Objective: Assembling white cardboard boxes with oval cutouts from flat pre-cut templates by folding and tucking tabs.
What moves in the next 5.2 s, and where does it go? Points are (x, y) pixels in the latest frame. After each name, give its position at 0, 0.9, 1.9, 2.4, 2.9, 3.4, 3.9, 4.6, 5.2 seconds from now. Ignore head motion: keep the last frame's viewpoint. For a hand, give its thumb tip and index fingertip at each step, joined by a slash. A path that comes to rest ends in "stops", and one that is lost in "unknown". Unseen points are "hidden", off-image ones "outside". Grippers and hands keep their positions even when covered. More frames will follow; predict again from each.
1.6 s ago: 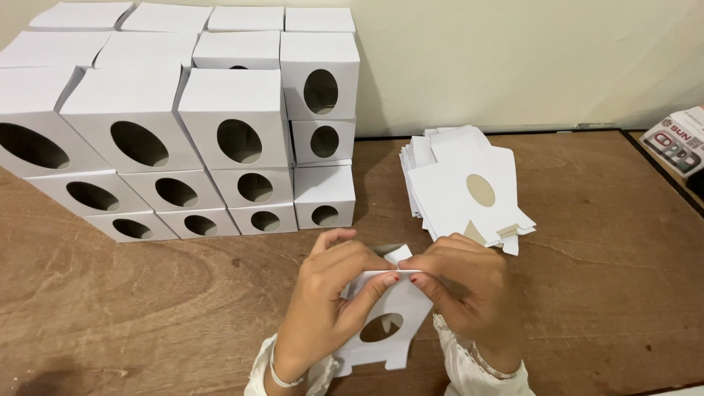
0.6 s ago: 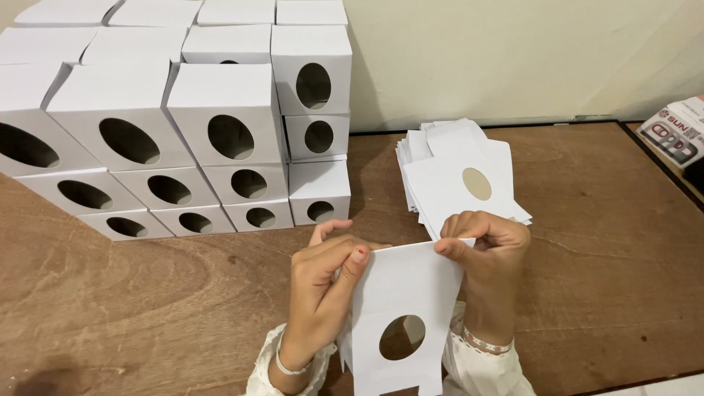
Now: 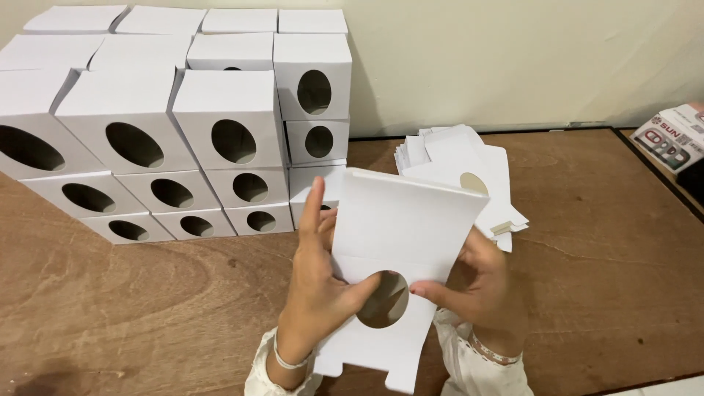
white cardboard box with oval cutout: (391, 280) (377, 302) (377, 279) (385, 255) (389, 277) (402, 301) (386, 295) (390, 235) (394, 236)
left hand: (385, 269)/(313, 184) (374, 293)/(376, 255) (392, 271)/(377, 284) (398, 289)/(367, 291) (382, 304)/(371, 304) (343, 327)/(380, 298) (356, 308)/(366, 284) (378, 251)/(328, 161) (390, 280)/(397, 221)
right hand: (415, 286)/(421, 237) (440, 310)/(393, 297) (395, 272)/(390, 275) (430, 268)/(426, 271) (458, 282)/(449, 285) (458, 261)/(456, 268) (429, 247)/(426, 257) (477, 253)/(505, 222) (460, 211)/(441, 203)

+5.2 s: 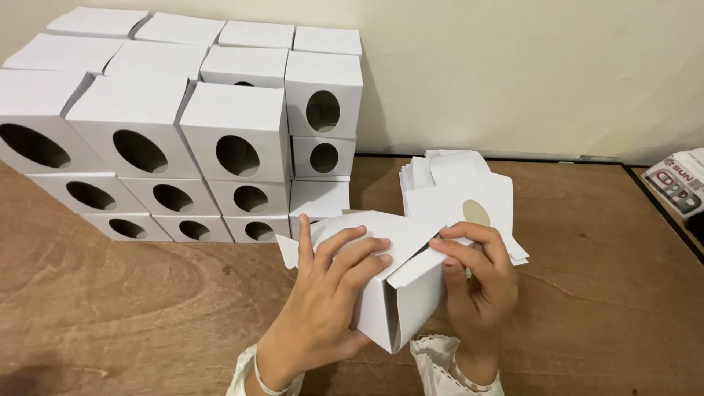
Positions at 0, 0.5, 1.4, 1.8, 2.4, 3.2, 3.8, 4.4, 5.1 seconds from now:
white cardboard box with oval cutout: (385, 273) (383, 292) (371, 276) (369, 273) (382, 267) (370, 329) (387, 345) (391, 356) (389, 359)
left hand: (377, 316)/(388, 260) (385, 347)/(382, 283) (368, 340)/(350, 279) (362, 364)/(353, 292) (308, 346)/(304, 229) (317, 309)/(327, 297) (313, 283)/(322, 312) (316, 337)/(316, 335) (308, 347)/(306, 345)
right hand: (453, 256)/(435, 243) (433, 264)/(445, 212) (438, 347)/(411, 290) (427, 313)/(420, 290) (468, 324)/(459, 298) (423, 334)/(408, 257) (473, 308)/(460, 328) (470, 329)/(429, 354) (481, 310)/(455, 326)

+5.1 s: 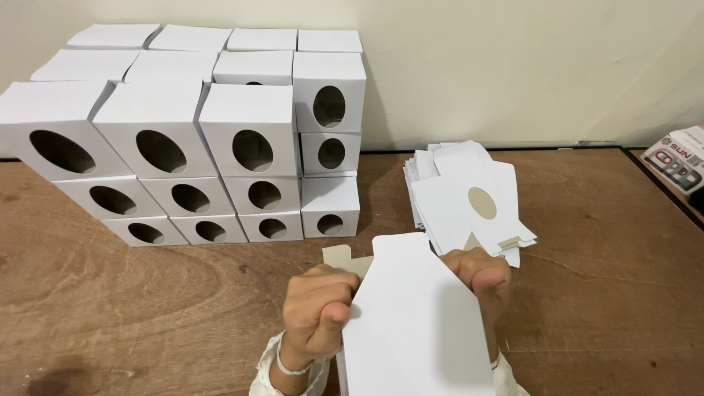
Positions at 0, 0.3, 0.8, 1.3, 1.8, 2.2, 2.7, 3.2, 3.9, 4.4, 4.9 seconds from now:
white cardboard box with oval cutout: (412, 328) (413, 327) (404, 281) (398, 263) (391, 256) (402, 290) (414, 262) (378, 310) (387, 282) (390, 292) (381, 276)
left hand: (338, 313)/(331, 320) (343, 295)/(333, 311) (397, 296)/(383, 237) (403, 289)/(385, 235) (399, 295)/(376, 299) (398, 276)/(389, 281) (391, 301)/(374, 301) (348, 265)/(382, 240) (411, 321)/(388, 277) (365, 260)/(369, 260) (346, 243)/(359, 243)
right hand: (498, 275)/(472, 299) (505, 282)/(459, 293) (439, 270)/(476, 247) (422, 295)/(443, 195) (432, 280)/(422, 284) (421, 278)/(422, 291) (475, 277)/(458, 285) (449, 333)/(440, 333) (406, 310)/(399, 272) (412, 263)/(403, 254) (408, 246)/(391, 247)

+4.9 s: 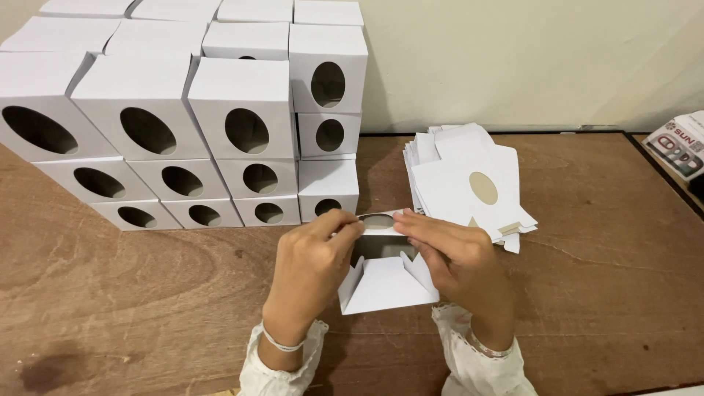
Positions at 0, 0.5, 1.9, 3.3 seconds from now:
white cardboard box with oval cutout: (385, 264) (397, 273) (375, 221) (412, 175)
left hand: (348, 230)/(362, 230) (333, 239)/(360, 232) (357, 223)/(354, 234) (341, 220)/(334, 201)
right hand: (414, 234)/(396, 234) (428, 231)/(410, 222) (384, 268)/(397, 213) (424, 222)/(484, 167)

